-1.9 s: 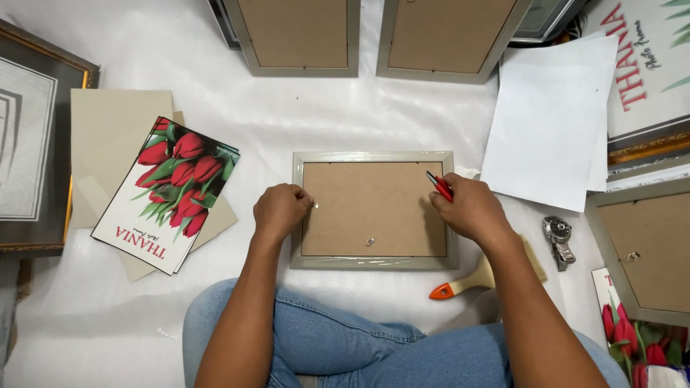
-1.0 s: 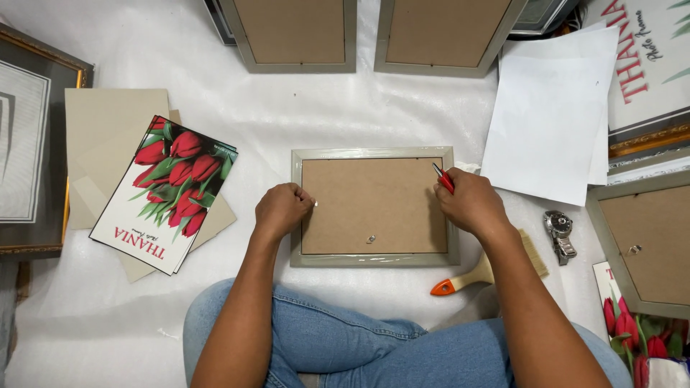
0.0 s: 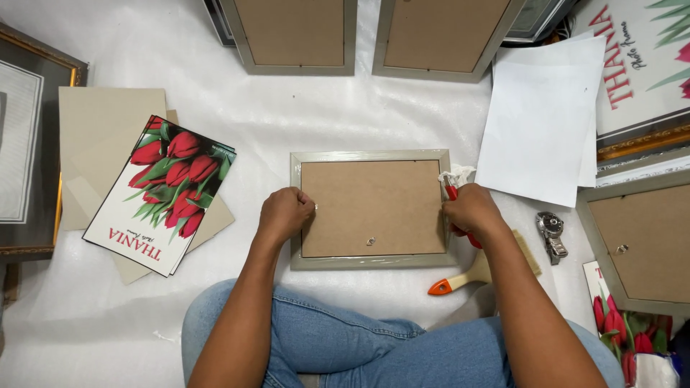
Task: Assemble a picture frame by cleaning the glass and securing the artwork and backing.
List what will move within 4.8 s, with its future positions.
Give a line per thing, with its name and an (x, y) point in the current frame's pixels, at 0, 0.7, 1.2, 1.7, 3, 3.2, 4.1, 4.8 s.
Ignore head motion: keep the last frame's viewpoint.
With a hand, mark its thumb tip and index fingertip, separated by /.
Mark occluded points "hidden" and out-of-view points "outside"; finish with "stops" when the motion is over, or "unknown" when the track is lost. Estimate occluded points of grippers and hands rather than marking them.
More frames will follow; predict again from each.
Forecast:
brown backing board: (372, 208) (372, 208) (372, 208) (372, 207) (356, 194) (363, 194) (270, 125) (198, 144)
red utility knife: (457, 210) (455, 208) (456, 210) (455, 211) (483, 234) (477, 241) stops
left hand: (306, 209)/(307, 211) (311, 210)/(309, 207) (307, 203)/(302, 191) (311, 200)/(300, 186) (282, 164)/(285, 159) (284, 162)/(287, 158) (208, 159)/(209, 149) (159, 160)/(86, 188)
right hand: (453, 210)/(453, 213) (449, 210)/(451, 214) (452, 211)/(451, 214) (453, 210)/(451, 213) (476, 227)/(482, 223) (467, 193)/(471, 195) (456, 151)/(446, 149) (447, 160)/(448, 156)

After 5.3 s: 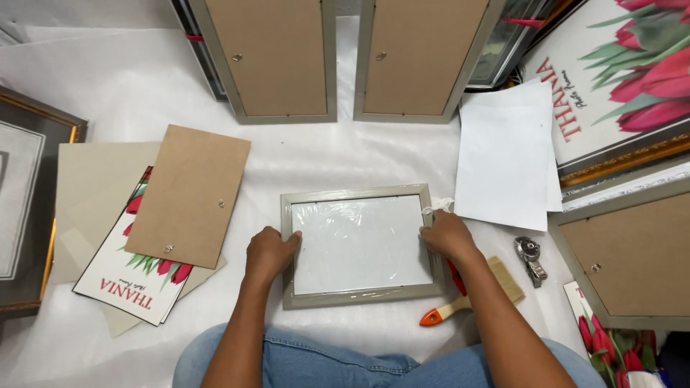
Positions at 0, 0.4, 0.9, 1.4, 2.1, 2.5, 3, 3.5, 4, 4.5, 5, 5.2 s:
grey picture frame with glass: (359, 245) (353, 234) (357, 235) (344, 233) (350, 227) (350, 227) (348, 223) (339, 217) (343, 204) (340, 210) stops
white paper sheet: (359, 245) (353, 233) (358, 234) (345, 232) (350, 227) (350, 227) (348, 223) (339, 217) (343, 204) (340, 209) stops
clear plastic film: (357, 242) (352, 231) (364, 231) (354, 228) (351, 239) (348, 289) (338, 293) (338, 293) (338, 293) (340, 315) (341, 338) (336, 350)
left hand: (302, 236)/(280, 243) (293, 226)/(271, 229) (295, 228)/(268, 212) (296, 235)/(286, 202) (301, 241)/(305, 235) (299, 259)/(288, 272) (284, 229)/(273, 234) (288, 216)/(267, 223) (296, 222)/(269, 215) (358, 331)/(347, 286) (370, 330)/(361, 287) (371, 336)/(361, 291)
right hand: (427, 230)/(436, 219) (421, 218)/(431, 210) (417, 225)/(433, 204) (393, 239)/(395, 203) (407, 239)/(391, 237) (404, 266)/(420, 274) (409, 232)/(426, 226) (406, 227)/(412, 225) (409, 216)/(422, 201) (382, 320)/(371, 281) (380, 334)/(390, 306) (391, 332)/(393, 315)

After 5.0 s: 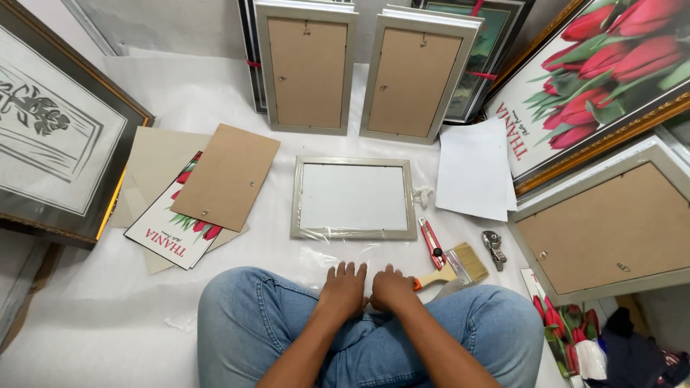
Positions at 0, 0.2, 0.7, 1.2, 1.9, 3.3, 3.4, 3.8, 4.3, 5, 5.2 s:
clear plastic film: (347, 264) (343, 268) (333, 264) (326, 261) (332, 244) stops
left hand: (365, 299)/(360, 263) (366, 304)/(360, 268) (373, 294)/(364, 259) (376, 273)/(368, 247) (378, 271)/(371, 260) (301, 188)/(291, 186) (293, 189)/(282, 186) (297, 191)/(287, 189) (300, 189)/(289, 185) (308, 212)/(297, 188) (316, 217)/(304, 191)
right hand: (373, 301)/(383, 283) (382, 294)/(385, 285) (369, 228)/(369, 210) (367, 236)/(368, 222) (347, 226)/(337, 218) (384, 224)/(399, 202) (391, 225)/(404, 210) (428, 221)/(430, 222) (425, 240)/(437, 245) (426, 243)/(436, 240) (422, 236)/(428, 237)

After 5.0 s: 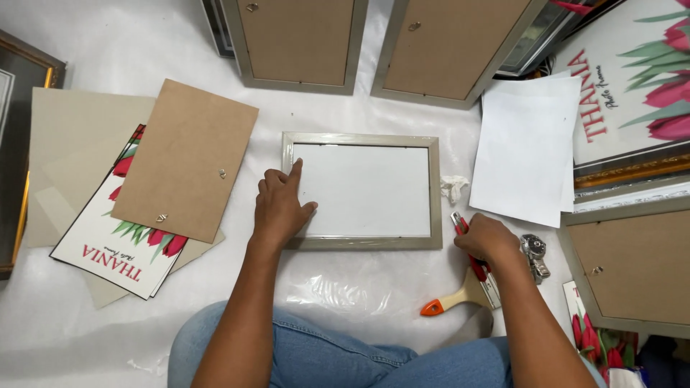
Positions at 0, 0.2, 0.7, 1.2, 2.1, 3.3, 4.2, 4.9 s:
red utility knife: (469, 244) (478, 252) (480, 250) (486, 249) stops
paintbrush with orange-tipped handle: (472, 291) (472, 291) (472, 291) (472, 291) (472, 291) (472, 291) (472, 291) (495, 278)
white paper sheet: (361, 191) (361, 191) (369, 189) (374, 186) (193, 138) (563, 126) (540, 152) (540, 152)
left hand: (312, 205)/(296, 167) (323, 209)/(305, 169) (323, 207)/(308, 173) (324, 190)/(319, 160) (177, 176)/(157, 166) (305, 172)/(299, 152) (303, 165)/(285, 144) (301, 165)/(278, 144)
right hand: (464, 243)/(475, 234) (462, 238)/(467, 234) (471, 237)/(480, 240) (465, 226)/(477, 224) (471, 219)/(474, 213) (574, 180)/(558, 175) (481, 225)/(474, 216) (476, 288)/(473, 278)

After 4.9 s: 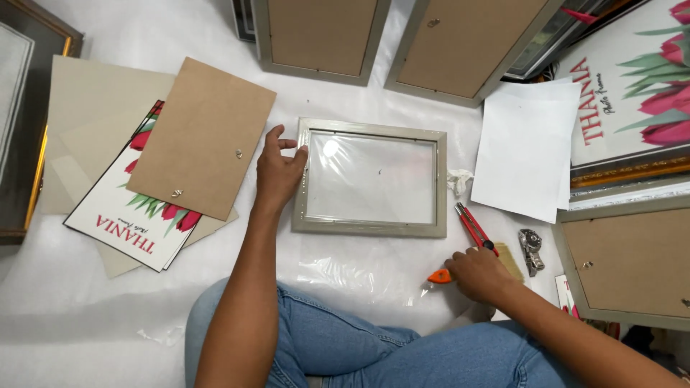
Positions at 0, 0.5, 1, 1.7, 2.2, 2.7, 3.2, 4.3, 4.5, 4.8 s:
paintbrush with orange-tipped handle: (482, 269) (413, 186) (413, 195) (431, 184) (453, 174) (344, 138) (441, 162) (465, 189) (414, 195) (469, 179)
left hand: (303, 150)/(280, 130) (306, 157)/(282, 140) (311, 165)/(290, 146) (314, 171)/(292, 150) (314, 173)/(294, 150) (314, 185)/(297, 155) (319, 183)/(299, 152) (327, 180)/(303, 154) (328, 180)/(304, 154) (315, 174)/(302, 154)
right hand: (464, 279)/(460, 270) (413, 191)/(404, 175) (421, 204)/(408, 188) (437, 194)/(427, 179) (458, 180)/(451, 168) (349, 139)/(344, 130) (445, 162)/(440, 153) (466, 198)/(459, 183) (418, 203)/(408, 188) (475, 188)/(465, 176)

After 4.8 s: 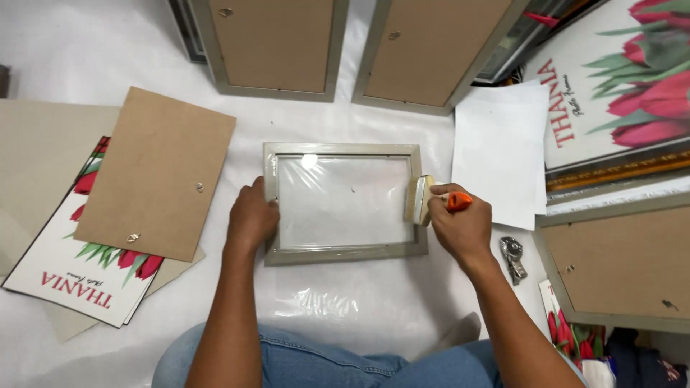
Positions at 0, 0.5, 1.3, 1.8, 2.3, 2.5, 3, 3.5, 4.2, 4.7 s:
brown backing board: (157, 172) (157, 172) (157, 172) (157, 172) (157, 172) (157, 172) (157, 172) (157, 172) (145, 168) (126, 167)
paintbrush with orange-tipped handle: (433, 200) (354, 188) (332, 191) (355, 191) (445, 191) (401, 206) (465, 240) (452, 265) stops
left hand: (274, 205)/(260, 183) (275, 206)/(260, 183) (271, 204)/(263, 183) (275, 202)/(259, 181) (279, 202)/(260, 180) (279, 202)/(258, 179) (282, 199)/(257, 177) (243, 170)/(213, 186) (207, 168)/(210, 177) (182, 173)/(168, 167)
right hand: (440, 209)/(430, 195) (363, 192)/(355, 181) (336, 183)/(331, 178) (362, 186)/(358, 178) (451, 198)/(445, 185) (408, 212)/(401, 200) (446, 207)/(455, 208) (433, 244)/(437, 237) (424, 229)/(442, 228) (418, 216)/(430, 208)

